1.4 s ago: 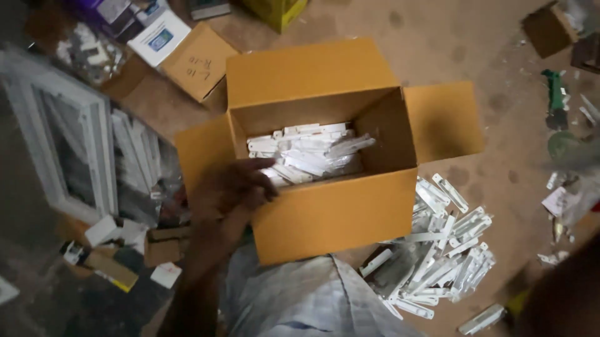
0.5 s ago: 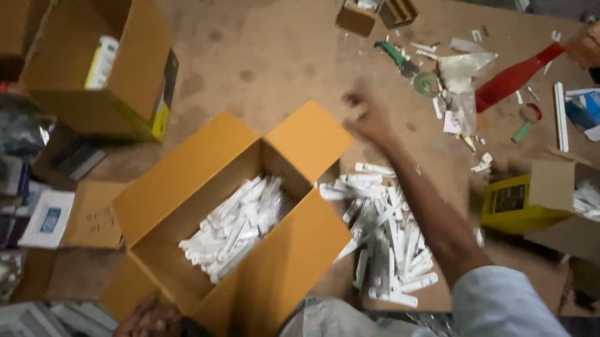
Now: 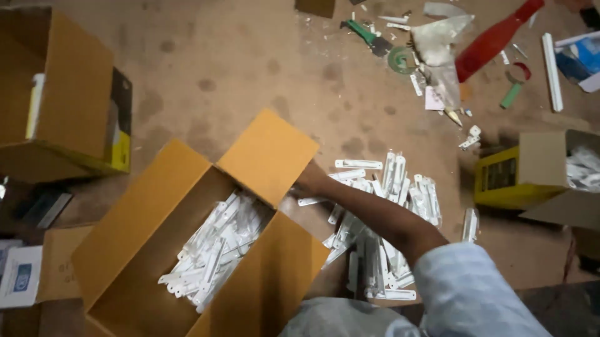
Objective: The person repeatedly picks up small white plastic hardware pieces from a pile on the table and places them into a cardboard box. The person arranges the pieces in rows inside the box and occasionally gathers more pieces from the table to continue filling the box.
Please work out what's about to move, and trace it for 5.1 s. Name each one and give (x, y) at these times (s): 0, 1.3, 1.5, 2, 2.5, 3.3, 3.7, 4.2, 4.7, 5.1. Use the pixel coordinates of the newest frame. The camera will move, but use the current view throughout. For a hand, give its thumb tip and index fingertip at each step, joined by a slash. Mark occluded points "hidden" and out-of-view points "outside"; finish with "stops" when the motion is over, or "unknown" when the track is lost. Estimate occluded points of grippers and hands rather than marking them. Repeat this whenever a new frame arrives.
bunch of white plastic hardware pieces: hidden hidden (349, 179) (352, 182) (360, 181) (360, 158) (315, 158) (231, 247) hidden hidden
bunch of white plastic hardware pieces: hidden (326, 196) (326, 196) (321, 196) (326, 210) (326, 218) (334, 219) (340, 231) (421, 255) (158, 246)
left hand: (137, 315)/(144, 297) (356, 249)/(353, 219) (368, 231)/(337, 189) (357, 225)/(327, 184) (355, 219)/(329, 197) (353, 228)/(324, 202) (341, 229)/(318, 204) (361, 222)/(344, 196) (430, 307)/(399, 230) (207, 261)/(136, 259)
right hand: (289, 192)/(280, 177) (346, 201)/(337, 173) (349, 195)/(344, 171) (368, 198)/(348, 170) (367, 187)/(355, 171) (371, 173)/(362, 152) (345, 169)/(324, 126) (300, 194)/(281, 172) (400, 247)/(408, 221) (353, 269)/(353, 222)

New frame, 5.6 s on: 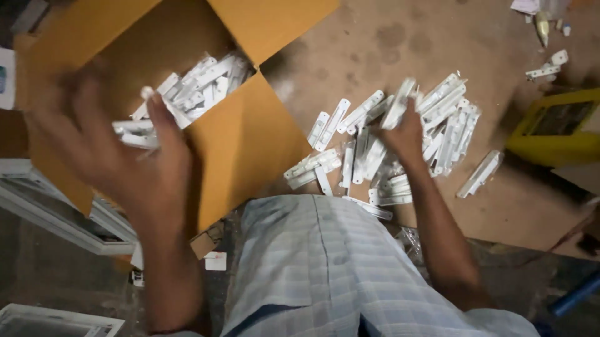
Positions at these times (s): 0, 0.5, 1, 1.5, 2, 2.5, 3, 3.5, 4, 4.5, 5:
bunch of white plastic hardware pieces: (392, 120) (112, 63) (202, 75) (202, 75) (202, 75) (202, 75) (202, 75) hidden hidden hidden hidden
bunch of white plastic hardware pieces: hidden hidden hidden (365, 116) (372, 108) (376, 97) outside (93, 56) (203, 99) hidden hidden
bunch of white plastic hardware pieces: hidden hidden hidden (343, 117) (349, 99) (348, 104) (413, 86) (108, 115) (182, 115) hidden hidden
bunch of white plastic hardware pieces: hidden hidden hidden hidden hidden hidden hidden hidden (366, 147) (354, 141) (348, 138)
left hand: (162, 105)/(112, 85) (330, 172)/(314, 144) (346, 163)/(333, 126) (347, 154)/(334, 121) (353, 122)/(329, 96) (351, 122)/(336, 104) (414, 127)/(393, 77) (148, 114)/(85, 103) (358, 156)/(362, 128) (354, 174)/(376, 134) (340, 140)/(345, 129)
right hand: (373, 128)/(411, 94) (177, 114)/(160, 65) (239, 97)/(203, 65) (372, 115)/(358, 95) (374, 115)/(365, 97) (381, 112)/(385, 87) (476, 49)/(512, 8) (141, 80)/(98, 20) (473, 114)/(517, 87) (436, 134)/(482, 105) (464, 121)/(490, 106)

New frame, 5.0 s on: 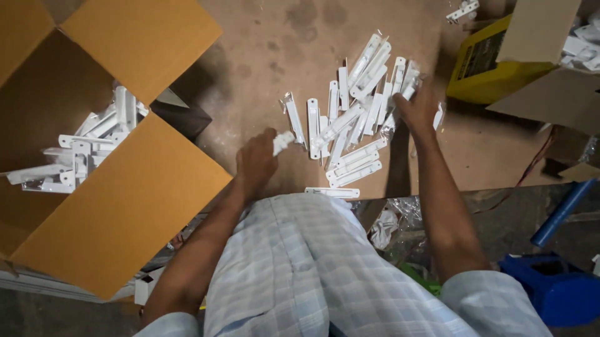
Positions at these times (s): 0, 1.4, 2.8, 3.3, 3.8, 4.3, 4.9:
bunch of white plastic hardware pieces: (401, 94) (398, 89) (407, 67) outside (168, 109) (168, 109) hidden
bunch of white plastic hardware pieces: (281, 142) (288, 111) (310, 126) (306, 124) (295, 137) (329, 111) (82, 109)
bunch of white plastic hardware pieces: (356, 164) (356, 164) (356, 164) (356, 164) (356, 164) (354, 148) (350, 129)
left hand: (274, 146)/(276, 134) (297, 113)/(277, 100) (319, 123)/(286, 91) (307, 127)/(285, 101) (298, 146)/(277, 101) (318, 195)/(285, 90) (69, 141)/(16, 89)
right hand: (396, 96)/(418, 76) (374, 117)/(407, 80) (412, 91)/(411, 60) (78, 106)/outside (133, 83)/(84, 13) (424, 147)/(417, 109) (339, 157)/(341, 124)

